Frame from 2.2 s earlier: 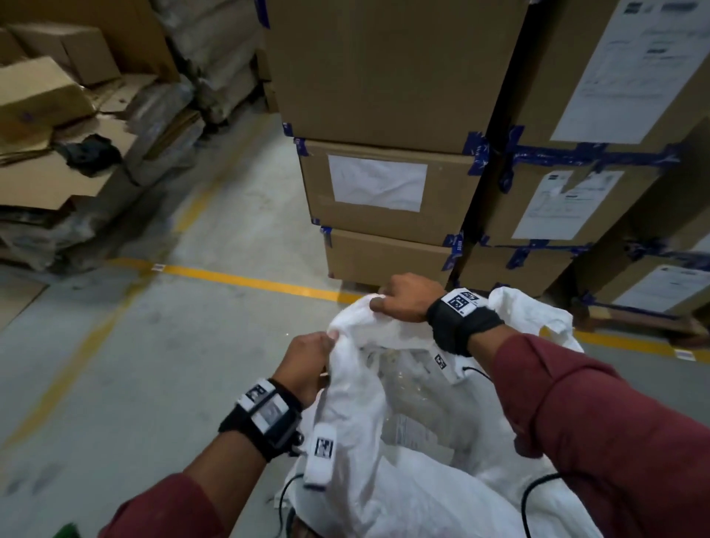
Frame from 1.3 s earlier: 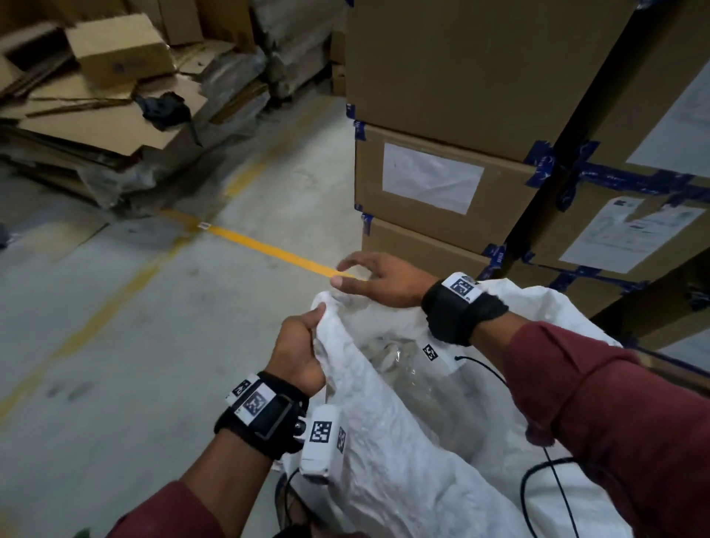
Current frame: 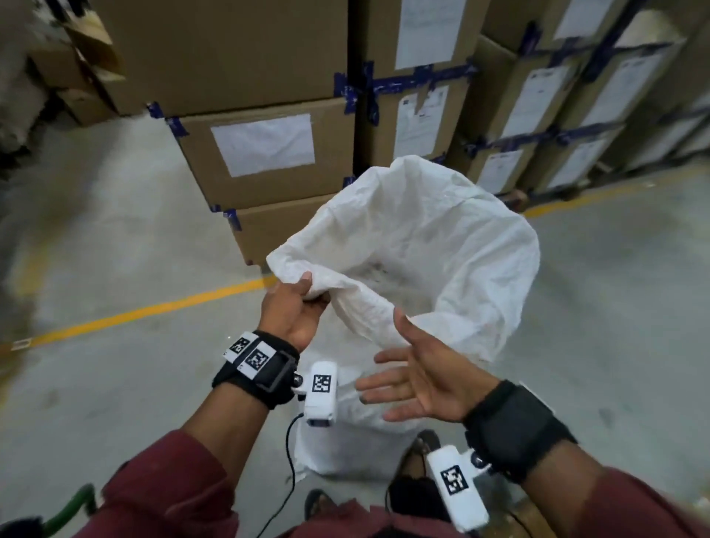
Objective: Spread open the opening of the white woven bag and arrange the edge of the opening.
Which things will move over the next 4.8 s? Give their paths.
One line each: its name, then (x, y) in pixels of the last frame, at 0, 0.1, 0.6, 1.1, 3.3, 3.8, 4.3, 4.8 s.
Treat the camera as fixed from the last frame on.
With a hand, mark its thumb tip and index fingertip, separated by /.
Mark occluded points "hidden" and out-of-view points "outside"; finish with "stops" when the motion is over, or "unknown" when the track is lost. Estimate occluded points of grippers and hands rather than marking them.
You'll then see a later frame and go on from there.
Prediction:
white woven bag: (402, 288) (412, 300) (393, 295) (396, 315) (388, 306) (376, 326) (412, 287) (391, 276)
left hand: (310, 280)/(307, 267) (326, 291)/(324, 279) (312, 289)/(315, 293) (293, 324)/(302, 302) (365, 366)/(375, 360) (379, 258)/(386, 224) (433, 237)/(445, 234) (452, 213)/(433, 222)
right hand: (393, 311)/(372, 363) (415, 299)/(388, 330) (394, 275)/(361, 268) (474, 312)/(466, 299) (458, 278)/(460, 288) (478, 254)/(461, 278) (500, 224)/(498, 237) (477, 238)/(468, 243)

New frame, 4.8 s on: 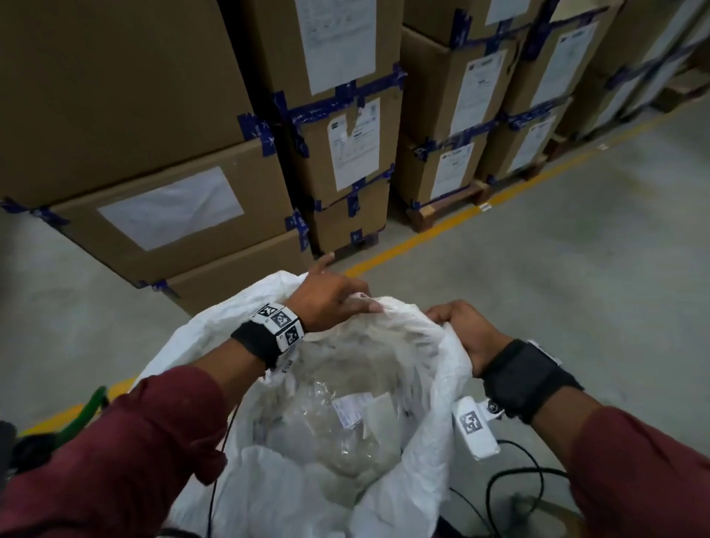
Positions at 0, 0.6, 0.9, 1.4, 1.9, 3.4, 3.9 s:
white woven bag: (322, 410) (324, 412) (317, 423) (329, 458) (308, 463) (297, 423) (323, 440)
left hand: (383, 305)/(364, 309) (363, 269)/(352, 273) (305, 303)/(302, 299) (316, 330)/(314, 344) (260, 380)/(244, 372) (183, 395)/(202, 399) (229, 435)/(226, 432)
right hand: (420, 334)/(411, 332) (381, 312)/(394, 325) (375, 327)/(401, 335) (317, 357)/(313, 303) (307, 345)/(326, 356) (185, 403)/(182, 386) (201, 410)/(235, 403)

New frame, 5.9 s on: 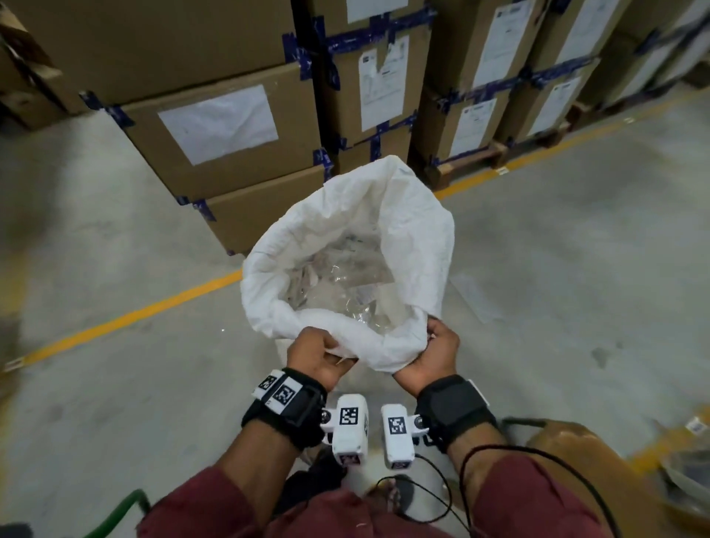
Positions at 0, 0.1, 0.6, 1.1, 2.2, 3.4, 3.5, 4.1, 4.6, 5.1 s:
white woven bag: (349, 272) (356, 264) (353, 291) (366, 314) (375, 295) (364, 283) (362, 286) (369, 281) (345, 287) (333, 278)
right hand: (410, 311)/(390, 305) (426, 304)/(410, 303) (401, 298)/(413, 308) (468, 310)/(460, 310) (443, 246)/(441, 229) (393, 226)/(402, 219) (395, 221)/(399, 228) (401, 196)/(431, 184) (357, 221)/(364, 230) (325, 185)/(352, 188)

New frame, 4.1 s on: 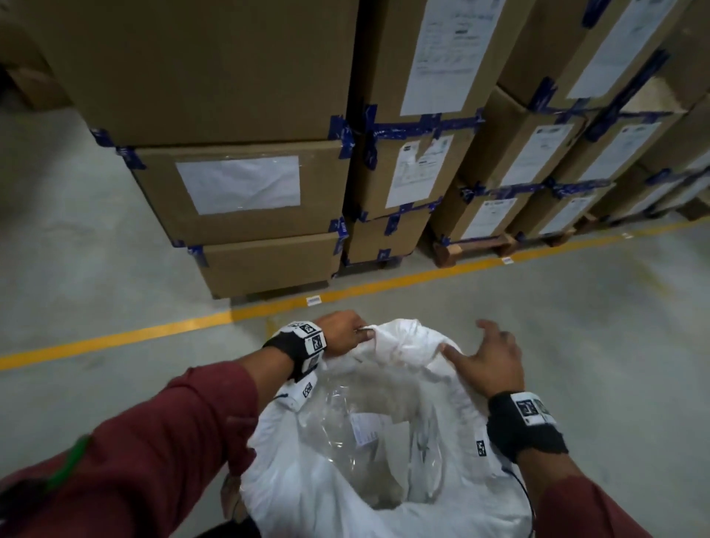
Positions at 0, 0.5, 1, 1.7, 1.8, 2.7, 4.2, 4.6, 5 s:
white woven bag: (383, 438) (352, 438) (343, 433) (342, 435) (337, 428) (335, 417) (320, 460) (311, 477) (324, 465)
left hand: (374, 332)/(353, 346) (352, 338)/(350, 319) (312, 326)/(294, 346) (277, 368)/(286, 374) (271, 350)/(286, 348) (239, 418)/(247, 411) (243, 475)/(243, 487) outside outside
right hand: (439, 346)/(471, 330) (377, 347)/(382, 353) (351, 305)/(376, 302) (308, 330)/(328, 335) (281, 324)/(305, 310) (252, 436)/(275, 430) (380, 495)/(387, 493) outside (397, 502)/(439, 498)

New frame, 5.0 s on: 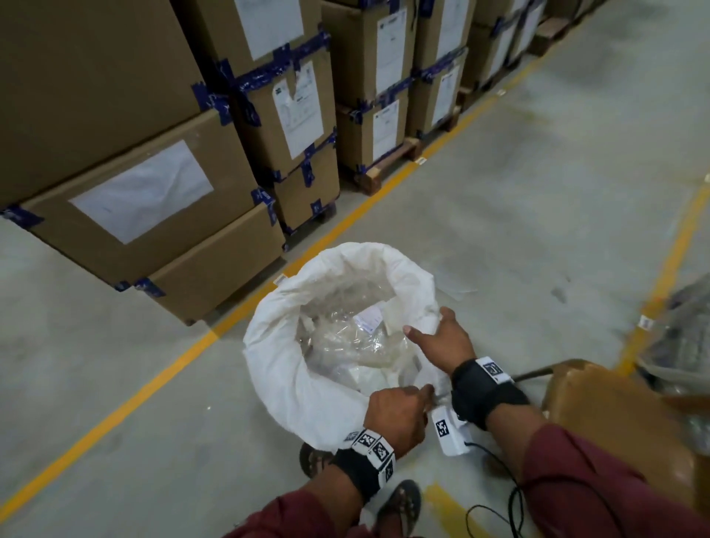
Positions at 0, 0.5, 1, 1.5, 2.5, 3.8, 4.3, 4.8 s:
white woven bag: (344, 342) (346, 345) (380, 318) (402, 314) (375, 316) (364, 322) (362, 328) (336, 315)
left hand: (423, 415)/(430, 398) (369, 318)/(387, 276) (431, 276)/(434, 273) (444, 253)/(437, 229) (366, 241)/(349, 237) (283, 296)/(296, 310) (295, 320)/(303, 344) (266, 321)/(293, 327)
right hand: (406, 328)/(436, 314) (435, 322)/(444, 321) (462, 293)/(456, 297) (459, 273)/(457, 275) (389, 246)/(388, 255) (287, 283)/(292, 282) (294, 303)/(308, 301) (318, 352)/(320, 342)

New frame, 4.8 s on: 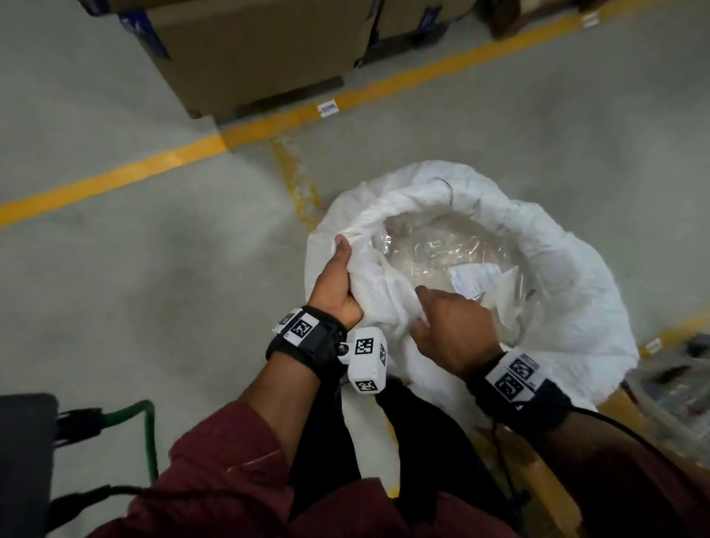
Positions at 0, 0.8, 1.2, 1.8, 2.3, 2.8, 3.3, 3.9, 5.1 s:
white woven bag: (466, 283) (484, 318) (467, 300) (469, 296) (463, 299) (458, 294) (466, 305) (444, 293) (479, 270)
left hand: (352, 231)/(376, 248) (374, 353)/(380, 338) (367, 330)/(341, 332) (363, 372)/(371, 348) (367, 360)/(348, 335) (414, 399)/(434, 382) (473, 414)/(463, 394) (525, 282)/(554, 245) (505, 170)/(479, 182)
right hand: (415, 323)/(421, 307) (477, 361)/(438, 354) (425, 388)/(410, 345) (524, 394)/(501, 374) (487, 368)/(469, 355) (536, 394)/(564, 392) (528, 355)/(532, 359) (523, 333)/(512, 328) (572, 221)/(580, 193)

